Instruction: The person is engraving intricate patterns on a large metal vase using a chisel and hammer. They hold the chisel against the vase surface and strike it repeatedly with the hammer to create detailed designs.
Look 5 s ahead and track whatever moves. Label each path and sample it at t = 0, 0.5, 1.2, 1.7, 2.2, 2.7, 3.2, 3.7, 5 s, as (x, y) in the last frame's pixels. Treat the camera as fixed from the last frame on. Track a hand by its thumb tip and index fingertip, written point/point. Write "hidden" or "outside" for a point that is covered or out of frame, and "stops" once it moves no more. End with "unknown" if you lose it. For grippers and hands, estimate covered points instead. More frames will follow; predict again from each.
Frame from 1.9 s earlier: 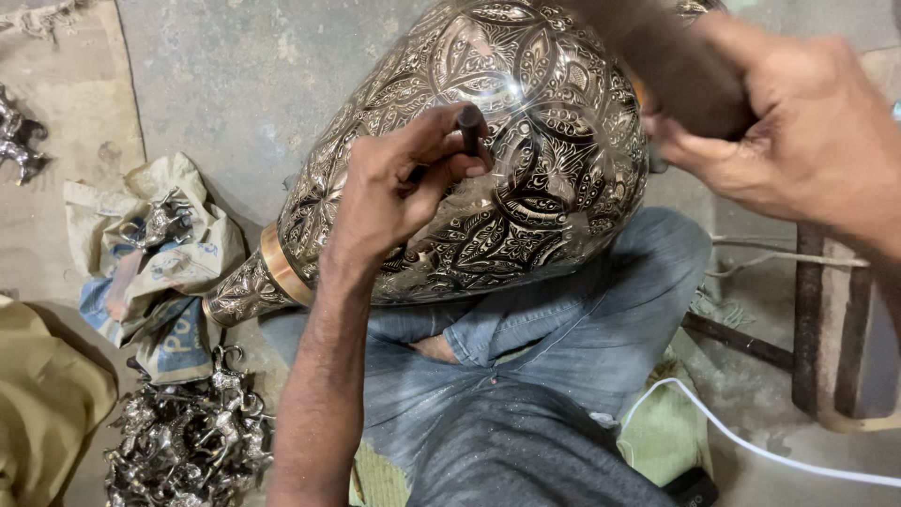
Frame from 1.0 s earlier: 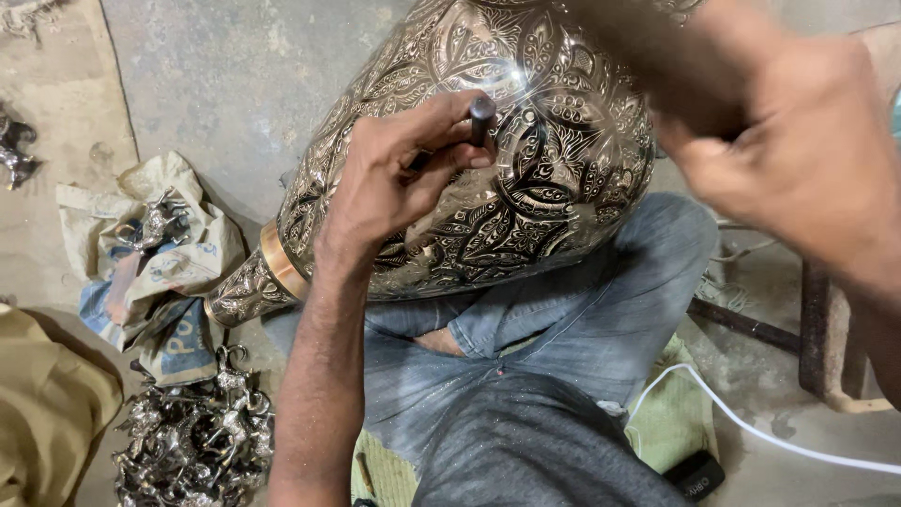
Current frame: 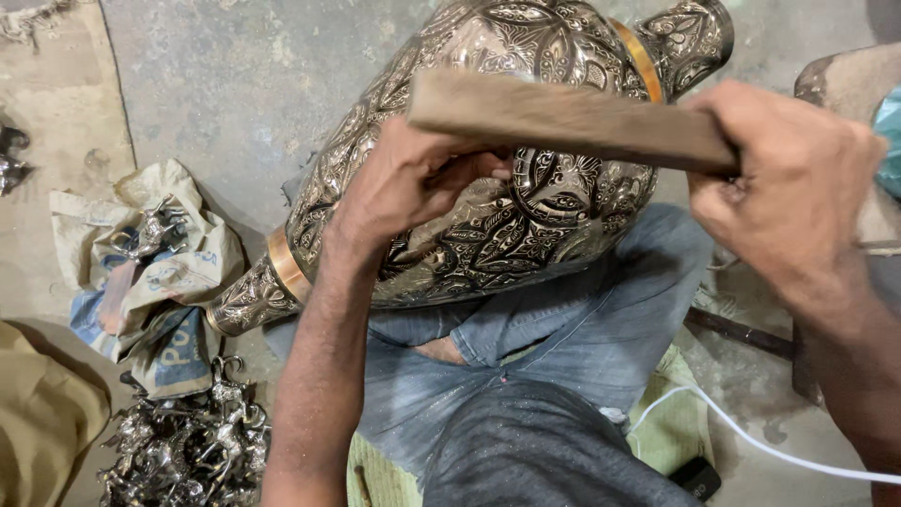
small steel chisel: (506, 143) (512, 148) (531, 150) (541, 156) (540, 162) (450, 98) (504, 135) (505, 138) (514, 147)
wooden hammer stick: (577, 124) (635, 111) (724, 123) (655, 139) (796, 130) (771, 258) (673, 157) (618, 124) (763, 145)
left hand: (496, 155)/(512, 141) (499, 167)/(523, 131) (499, 167)/(533, 130) (505, 161)/(538, 144) (496, 170)/(543, 138) (453, 124)/(456, 74) (483, 153)/(510, 111) (487, 154)/(505, 126) (492, 166)/(512, 123)
right hand: (706, 131)/(695, 128) (688, 174)/(695, 145) (684, 174)/(706, 160) (707, 202)/(711, 148) (731, 187)/(760, 169) (662, 280)/(685, 271) (663, 270)/(673, 235) (680, 213)/(683, 182) (653, 171)/(682, 164)

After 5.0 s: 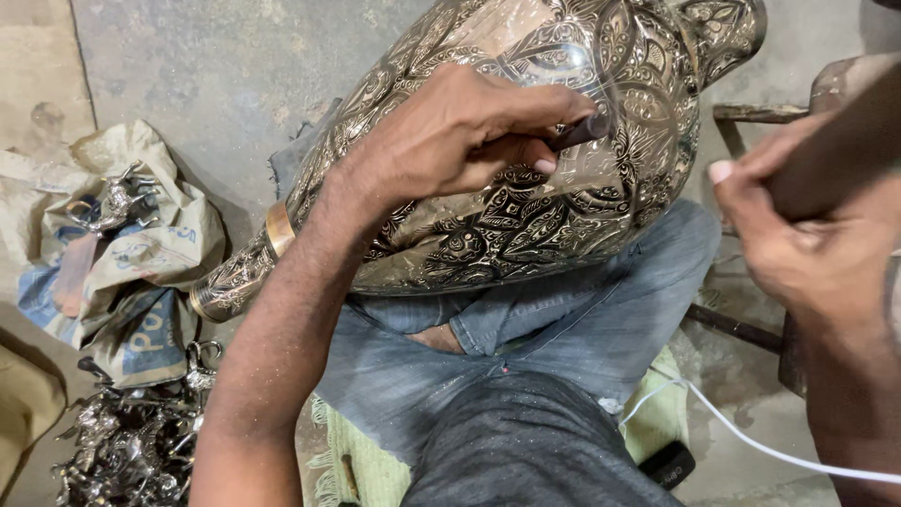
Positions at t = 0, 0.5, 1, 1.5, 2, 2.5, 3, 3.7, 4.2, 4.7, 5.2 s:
small steel chisel: (580, 134) (583, 136) (587, 140) (575, 133) (590, 151) (587, 156) (584, 166) (583, 171) (564, 26) (570, 128) (554, 124)
wooden hammer stick: (838, 155) (814, 131) (772, 170) (727, 149) (756, 128) (829, 159) (657, 155) (852, 192) (699, 165) (705, 134) (722, 94)
left hand: (550, 152)/(585, 108) (534, 145)/(590, 113) (544, 151)/(586, 120) (539, 135)/(597, 116) (533, 150)/(606, 125) (561, 168)/(607, 137) (542, 150)/(566, 158) (526, 146)/(590, 143) (551, 66)/(577, 7) (549, 152)/(575, 113) (525, 135)/(560, 102)
right hand: (715, 172)/(745, 166) (784, 190)/(789, 177) (865, 208)/(837, 207) (692, 253)/(704, 237) (711, 231)/(737, 218) (709, 215)/(734, 215) (714, 212)/(722, 183) (732, 208)/(767, 200) (703, 249)/(726, 229) (725, 239)/(731, 211) (747, 156)/(752, 113)

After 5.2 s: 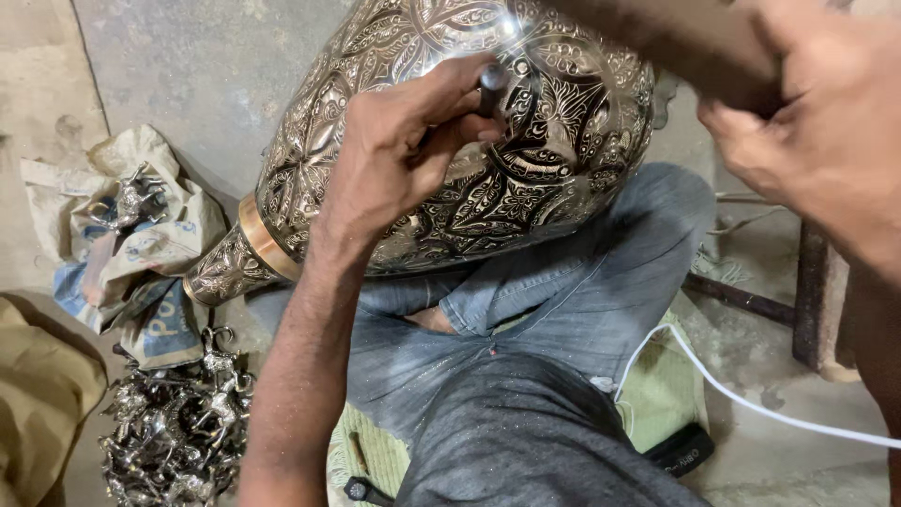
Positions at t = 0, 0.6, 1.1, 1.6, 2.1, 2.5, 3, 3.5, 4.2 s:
small steel chisel: (490, 93) (489, 89) (493, 109) (498, 112) (501, 113) (424, 32) (109, 334) (257, 337) (223, 361)
wooden hammer stick: (669, 39) (706, 46) (557, 65) (581, 70) (581, 69) (729, 59) (835, 152) (807, 161) (568, 348)
left hand: (466, 109)/(489, 68) (474, 110)/(491, 75) (481, 122)/(496, 101) (481, 117)/(493, 108) (457, 114)/(512, 90) (427, 60)/(432, 54) (136, 328)/(106, 331) (301, 319)/(263, 330) (256, 348)/(229, 347)
right hand: (703, 106)/(706, 56) (683, 84)/(688, 39) (687, 104)/(680, 78) (708, 108)/(700, 74) (718, 118)/(707, 73) (732, 113)/(725, 65) (723, 198)/(749, 201) (703, 210)/(726, 207) (631, 364)/(629, 313)

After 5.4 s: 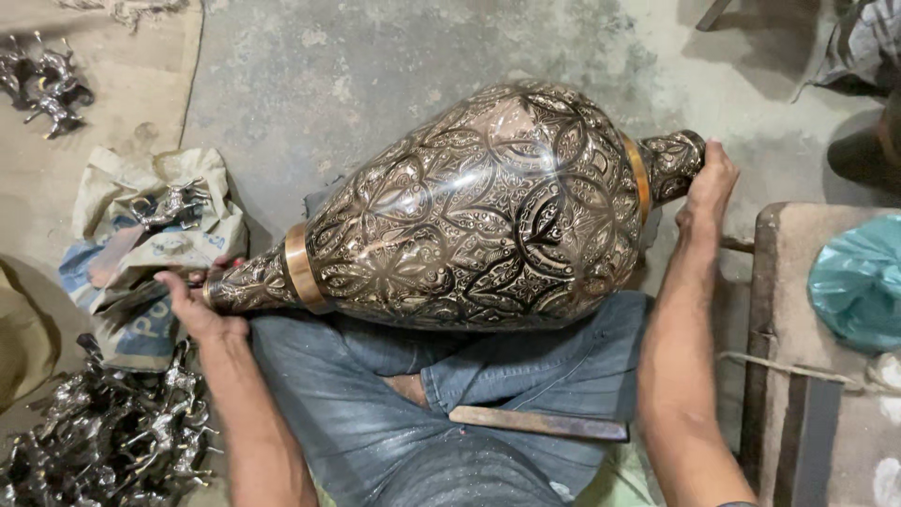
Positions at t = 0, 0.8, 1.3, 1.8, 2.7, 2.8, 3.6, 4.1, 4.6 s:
small steel chisel: (206, 277) (212, 270) (209, 272) (241, 333) (271, 267) (297, 225) (501, 136) stops
wooden hammer stick: (539, 424) (539, 424) (539, 424) (539, 424) (557, 409) (588, 375) (690, 135) (602, 102) (506, 53)
left hand: (149, 271)/(193, 263) (173, 272)/(203, 278) (190, 256)/(209, 252) (266, 310)/(218, 312) (271, 267)/(262, 247) (311, 237)/(299, 214) (507, 151)/(496, 116) (506, 154)/(493, 113) (494, 160)/(498, 134)
right hand: (727, 123)/(695, 124) (728, 129)/(698, 120) (738, 144)/(704, 133) (648, 277)/(641, 269) (614, 428)/(604, 396) (655, 416)/(637, 384) (796, 204)/(783, 164) (727, 151)/(729, 113) (686, 123)/(674, 82)

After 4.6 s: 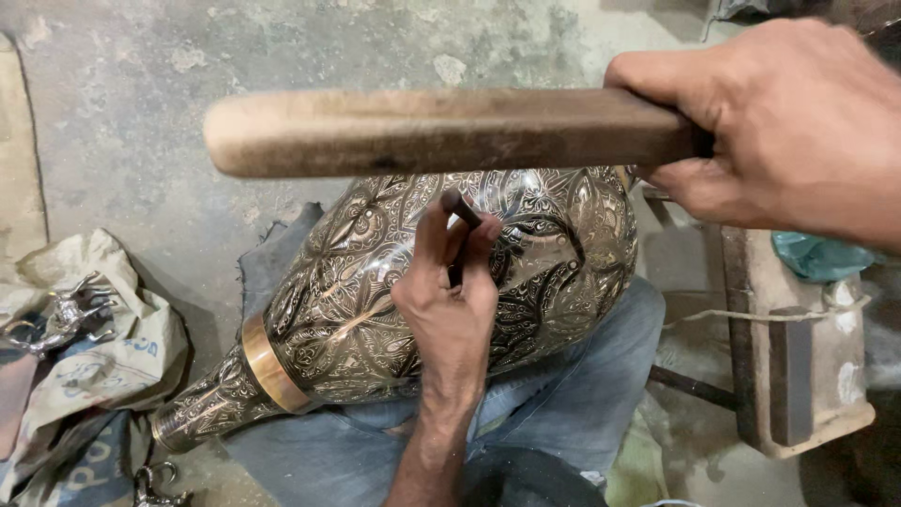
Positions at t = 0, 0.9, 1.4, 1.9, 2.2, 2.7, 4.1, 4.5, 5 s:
small steel chisel: (463, 211) (474, 206) (480, 202) (483, 208) (487, 209) (471, 213) (492, 212) (495, 209) (500, 214)
wooden hammer stick: (465, 132) (462, 140) (620, 58) (536, 145) (560, 159) (512, 146) (514, 156) (560, 109) (571, 168)
left hand: (464, 233)/(461, 204) (471, 229)/(463, 188) (470, 228)/(476, 199) (475, 237)/(476, 186) (479, 229)/(483, 203) (480, 234)/(460, 192) (475, 234)/(487, 197) (481, 234)/(492, 197) (480, 238)/(495, 203)
right hand: (672, 168)/(650, 124) (657, 154)/(628, 127) (643, 131)/(628, 77) (712, 174)/(678, 131) (710, 167)/(686, 129) (671, 165)/(655, 129) (675, 165)/(653, 136) (673, 187)/(674, 157) (703, 200)/(693, 153)

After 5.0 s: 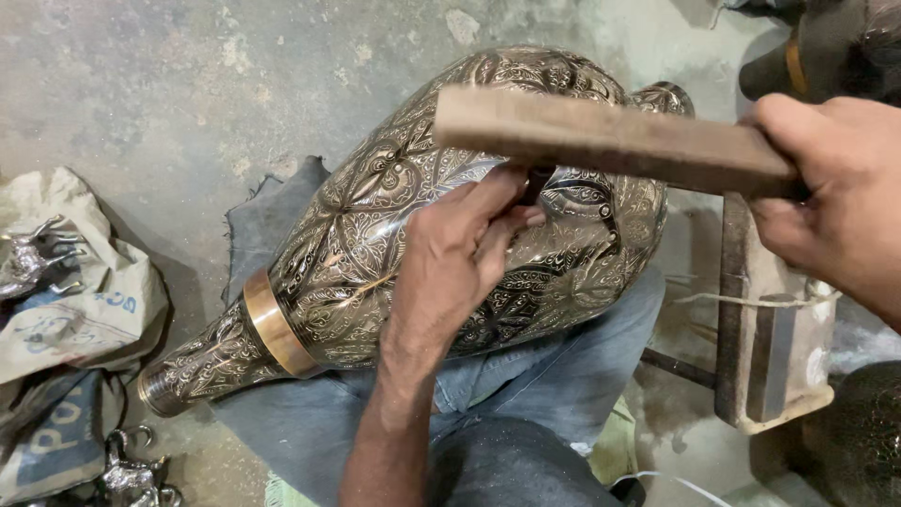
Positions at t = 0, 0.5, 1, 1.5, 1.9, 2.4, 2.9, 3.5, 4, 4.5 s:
small steel chisel: (535, 184) (506, 193) (503, 191) (509, 191) (512, 190) (501, 194) (506, 203) (514, 195) (516, 210) (527, 198)
wooden hammer stick: (619, 144) (588, 161) (518, 109) (537, 85) (567, 89) (727, 84) (523, 140) (653, 95) (561, 166) (751, 110)
left hand: (510, 208)/(532, 173) (506, 219)/(498, 165) (490, 217)/(498, 175) (488, 223)/(502, 172) (496, 215)/(514, 188) (491, 224)/(494, 183) (495, 222)/(508, 193) (494, 226)/(510, 182) (494, 226)/(517, 186) (500, 226)/(519, 190)
right hand: (737, 191)/(736, 142) (725, 210)/(714, 162) (701, 160)/(667, 107) (723, 165)/(702, 130) (730, 180)/(711, 137) (685, 170)/(681, 130) (720, 190)/(686, 142) (672, 184)/(681, 151) (695, 200)/(693, 174) (666, 191)/(678, 174)

